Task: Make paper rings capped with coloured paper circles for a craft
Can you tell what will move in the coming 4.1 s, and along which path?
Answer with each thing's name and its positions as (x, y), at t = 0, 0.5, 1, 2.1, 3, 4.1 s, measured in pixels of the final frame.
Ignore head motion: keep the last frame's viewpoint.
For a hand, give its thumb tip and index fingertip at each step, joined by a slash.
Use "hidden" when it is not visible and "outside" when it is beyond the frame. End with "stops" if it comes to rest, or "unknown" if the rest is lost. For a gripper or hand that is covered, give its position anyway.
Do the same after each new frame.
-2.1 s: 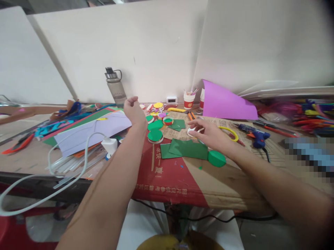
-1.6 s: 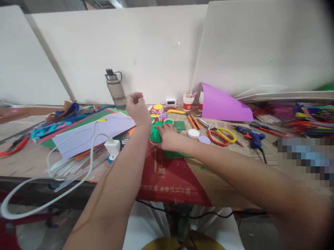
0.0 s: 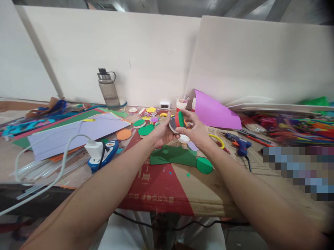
white paper ring with lilac circle: (173, 125) (172, 125) (173, 122) (181, 117) (174, 119) (169, 123)
left hand: (171, 111)/(182, 121) (172, 110)/(187, 122) (185, 127)/(183, 122) (181, 125)/(182, 122) (180, 126)/(181, 114) (173, 117)/(172, 118)
right hand: (175, 128)/(180, 111) (173, 131)/(178, 116) (174, 132)/(179, 113) (185, 120)/(185, 119) (176, 130)/(177, 112) (184, 125)/(184, 110)

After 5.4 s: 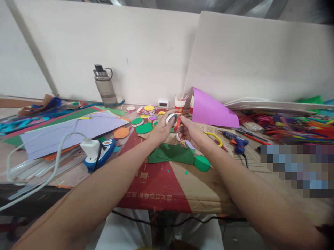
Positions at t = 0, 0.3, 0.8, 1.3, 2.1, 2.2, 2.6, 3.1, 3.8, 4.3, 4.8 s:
red paper ring with green cap: (178, 124) (178, 124) (176, 123) (175, 124) (173, 120) (172, 120) (176, 121) (178, 121) (178, 120) (177, 122) (173, 125)
white paper ring with lilac circle: (171, 119) (173, 121) (174, 122) (173, 119) (177, 116) (177, 117) (171, 123) (174, 118) (174, 118) (172, 121) (168, 125)
left hand: (175, 117)/(178, 111) (178, 119)/(182, 114) (181, 125)/(184, 115) (178, 123)/(179, 117) (171, 113)/(172, 116) (171, 113)/(171, 117) (169, 110)/(179, 118) (174, 117)/(181, 111) (175, 116)/(179, 115) (170, 113)/(180, 117) (167, 111)/(182, 118)
right hand: (180, 116)/(178, 124) (181, 115)/(176, 126) (180, 116)/(176, 125) (179, 116)/(180, 123) (178, 121)/(180, 126) (181, 117)/(180, 124) (180, 119)/(181, 122) (177, 122)/(183, 115) (176, 129)/(177, 108) (177, 130)/(173, 110) (176, 133)/(168, 113)

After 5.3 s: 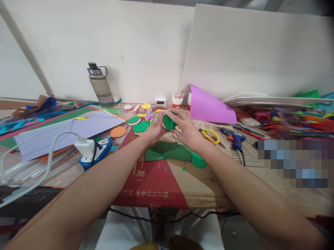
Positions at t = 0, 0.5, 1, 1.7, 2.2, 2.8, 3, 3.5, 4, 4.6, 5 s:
red paper ring with green cap: (169, 122) (175, 120) (171, 117) (172, 118) (175, 116) (168, 117) (170, 119) (172, 117) (177, 114) (176, 117) (177, 117)
white paper ring with lilac circle: (165, 122) (173, 116) (171, 112) (169, 114) (168, 116) (173, 117) (172, 122) (168, 122) (170, 112) (171, 113) (173, 114)
left hand: (164, 110)/(176, 114) (169, 114)/(178, 120) (173, 118)/(172, 115) (167, 110)/(171, 115) (163, 106)/(171, 115) (166, 113)/(165, 116) (168, 115)/(167, 117) (158, 107)/(168, 114) (173, 116)/(175, 112) (174, 118)/(176, 118) (172, 114)/(176, 111)
right hand: (172, 129)/(163, 109) (174, 126)/(173, 103) (175, 120)/(176, 116) (176, 116)/(177, 120) (178, 115)/(178, 115) (172, 123)/(176, 110) (168, 129)/(174, 107) (170, 126)/(173, 109) (173, 123)/(178, 106) stops

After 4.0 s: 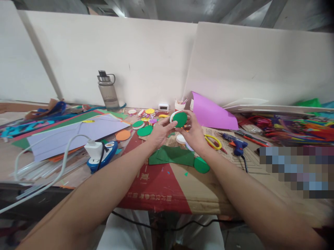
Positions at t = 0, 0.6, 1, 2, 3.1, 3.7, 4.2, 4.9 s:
red paper ring with green cap: (180, 119) (180, 122) (180, 122) (181, 123) (178, 124) (176, 123) (173, 123) (176, 124)
white paper ring with lilac circle: (174, 117) (175, 118) (177, 119) (177, 120) (172, 123) (175, 125) (177, 127) hidden
right hand: (176, 128)/(182, 112) (176, 130)/(180, 111) (176, 130)/(179, 111) (176, 130)/(180, 109) (176, 130)/(177, 114) (182, 122)/(181, 125) (183, 120)/(182, 124) (180, 125)/(181, 126)

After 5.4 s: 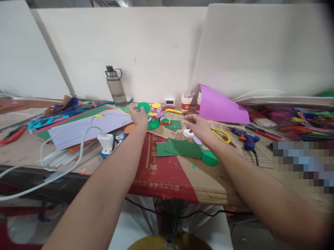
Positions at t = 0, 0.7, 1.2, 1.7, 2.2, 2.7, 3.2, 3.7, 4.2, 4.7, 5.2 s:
red paper ring with green cap: (144, 107) (147, 115) (145, 115) stops
small red ring with green circle: (165, 121) (165, 121) (165, 121) (167, 122) (177, 114) (178, 120) (175, 119) (166, 103) (166, 101) (189, 118) (186, 117)
left hand: (142, 107)/(138, 105) (145, 112)/(142, 113) (150, 109)/(150, 108) (167, 124)/(169, 125) (172, 119)/(175, 120) (172, 123)/(174, 124) (170, 122)/(172, 123) (163, 109)/(164, 110) (164, 109)/(166, 109) (187, 125)/(189, 126) (185, 116)/(184, 120)
right hand: (184, 122)/(184, 120) (193, 113)/(191, 112) (195, 111)/(193, 110) (203, 107)/(201, 105) (198, 110)/(196, 110) (194, 120)/(192, 121) (190, 151)/(186, 140) (189, 138)/(196, 142) (184, 133)/(184, 134) (191, 116)/(192, 122) (190, 115)/(186, 117)

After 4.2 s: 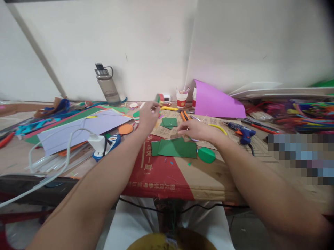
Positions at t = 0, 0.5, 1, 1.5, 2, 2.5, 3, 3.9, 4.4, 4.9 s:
small red ring with green circle: (159, 99) (183, 116) (180, 114) (182, 109) (172, 105) (166, 108) (168, 111) (171, 115) (158, 108) (163, 110)
left hand: (158, 108)/(160, 107) (181, 123)/(184, 124) (180, 113)/(179, 118) (180, 110)/(184, 112) (175, 107)/(172, 104) (166, 102)/(166, 105) unknown
right hand: (180, 131)/(180, 132) (186, 113)/(186, 119) (184, 112)/(181, 115) (184, 109)/(184, 112) (196, 105)/(194, 109) (206, 122)/(209, 121) (196, 122)/(197, 124) (201, 122)/(198, 119) (181, 147)/(176, 143) (194, 121)/(195, 124)

